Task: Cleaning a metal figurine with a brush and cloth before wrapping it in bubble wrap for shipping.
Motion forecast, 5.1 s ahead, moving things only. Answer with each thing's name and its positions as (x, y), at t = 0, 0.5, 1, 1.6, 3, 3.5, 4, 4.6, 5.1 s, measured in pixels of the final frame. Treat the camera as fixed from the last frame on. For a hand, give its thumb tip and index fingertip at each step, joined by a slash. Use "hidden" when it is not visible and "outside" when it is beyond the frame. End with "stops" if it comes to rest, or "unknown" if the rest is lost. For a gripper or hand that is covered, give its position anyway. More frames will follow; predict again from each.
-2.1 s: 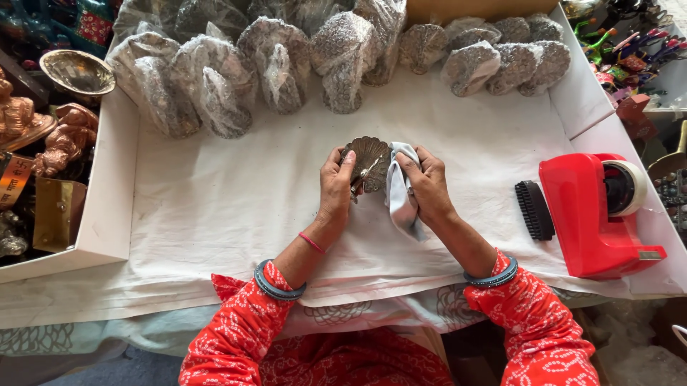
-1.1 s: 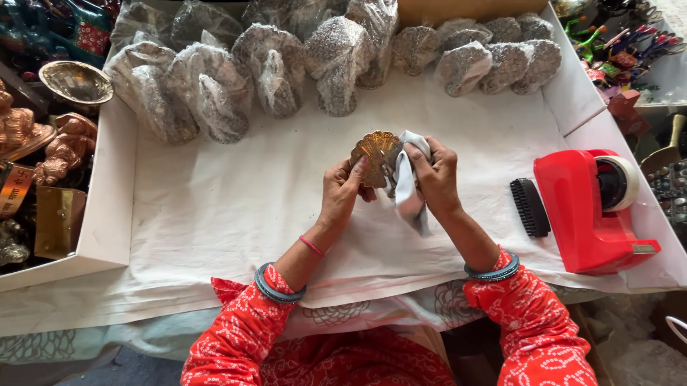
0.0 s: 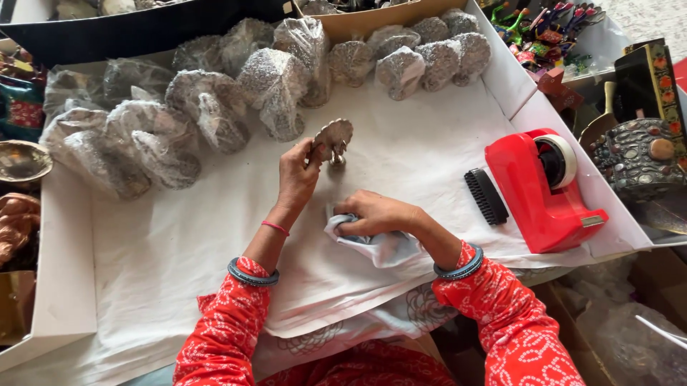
pale blue cloth: (375, 241) (377, 244) (480, 239) (493, 170) (486, 188) stops
clear bubble wrap piece: hidden hidden hidden hidden (489, 260) (568, 325) (416, 237) (318, 188) (345, 210)
left hand: (322, 146)/(319, 149) (327, 161)/(327, 143) (328, 159)/(328, 150) (332, 160)/(330, 153) (318, 172)/(316, 161) (325, 174)/(328, 166) (392, 241)/(396, 205) (310, 190)/(315, 193) (286, 202)/(293, 209)
right hand: (338, 233)/(345, 226) (343, 233)/(344, 225) (456, 221)/(466, 197) (476, 203)/(492, 180) (506, 241)/(512, 238) (640, 317)/(637, 306) (420, 183)/(414, 183) (322, 214)/(332, 169) (382, 158)/(378, 153)

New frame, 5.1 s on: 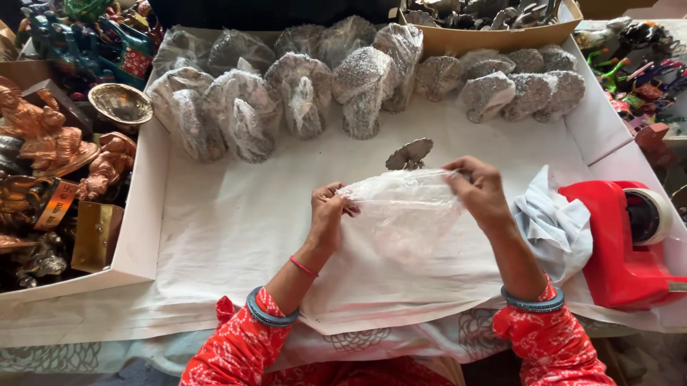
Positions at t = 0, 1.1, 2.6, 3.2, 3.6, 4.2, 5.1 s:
clear bubble wrap piece: (403, 212) (395, 241) (377, 229) (377, 238) (384, 245) (387, 248) (389, 252)
left hand: (348, 192)/(353, 200) (381, 204)/(379, 184) (351, 179)/(346, 174) (363, 191)/(363, 193) (377, 202)/(374, 199) (380, 210)/(379, 205) (390, 211)/(382, 208)
right hand: (450, 172)/(447, 166) (402, 209)/(405, 201) (408, 198)/(407, 193) (394, 224)/(392, 215) (391, 219)/(397, 211) (393, 214)/(393, 205) (401, 213)/(401, 207)

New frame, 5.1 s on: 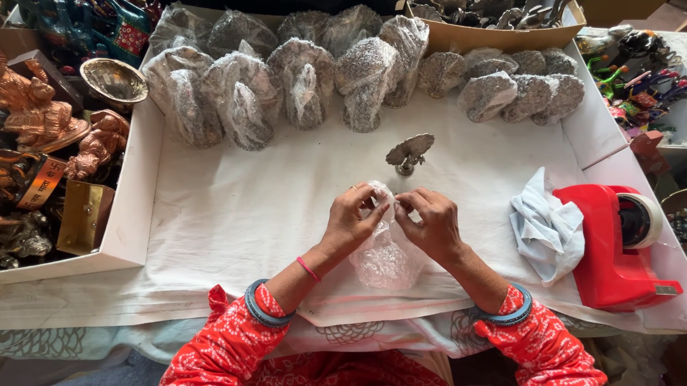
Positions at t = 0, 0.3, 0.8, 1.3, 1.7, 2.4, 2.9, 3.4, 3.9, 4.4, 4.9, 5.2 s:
left hand: (388, 203)/(380, 200) (389, 209)/(381, 206) (390, 204)/(383, 203) (388, 208)/(387, 201) (387, 213)/(386, 210) (391, 215)/(388, 213) (390, 217)/(391, 211) (389, 214)/(387, 211) (380, 192)/(379, 192) (382, 194)/(369, 193) (373, 188)/(370, 205) (362, 180)/(367, 193)
right hand: (399, 206)/(399, 199) (403, 201)/(403, 200) (396, 209)/(397, 203) (398, 204)/(398, 198) (401, 204)/(398, 202) (404, 199)/(405, 204) (401, 202)/(399, 203) (399, 203)/(396, 201) (400, 199)/(401, 194) (398, 201)/(397, 194) (406, 195)/(408, 188) (385, 220)/(398, 191)

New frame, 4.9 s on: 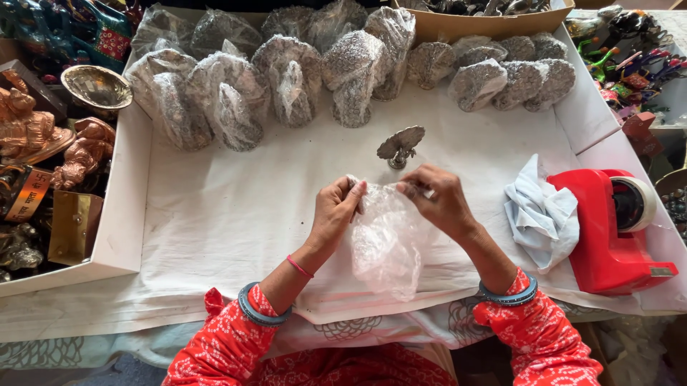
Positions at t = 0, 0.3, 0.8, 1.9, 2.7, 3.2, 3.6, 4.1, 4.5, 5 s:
clear bubble wrap piece: (388, 236) (384, 228) (391, 217) (392, 207) (392, 207) (375, 190) (376, 192) (377, 190) (378, 199) (388, 200)
left hand: (365, 183)/(363, 201) (354, 176)/(359, 189) (327, 166)/(334, 174) (378, 196)/(371, 198) (383, 206)/(371, 187) (353, 190)/(358, 164) (382, 213)/(377, 194) (380, 214)/(375, 190) (381, 208)/(373, 204) (370, 189)/(363, 180)
right hand: (399, 189)/(401, 183) (378, 215)/(389, 186) (412, 234)/(401, 213) (420, 180)/(427, 167) (410, 193)/(413, 183) (407, 194)/(410, 185) (392, 216)/(387, 208) (389, 220)/(382, 209) (385, 221)/(381, 206) (432, 188)/(424, 183)

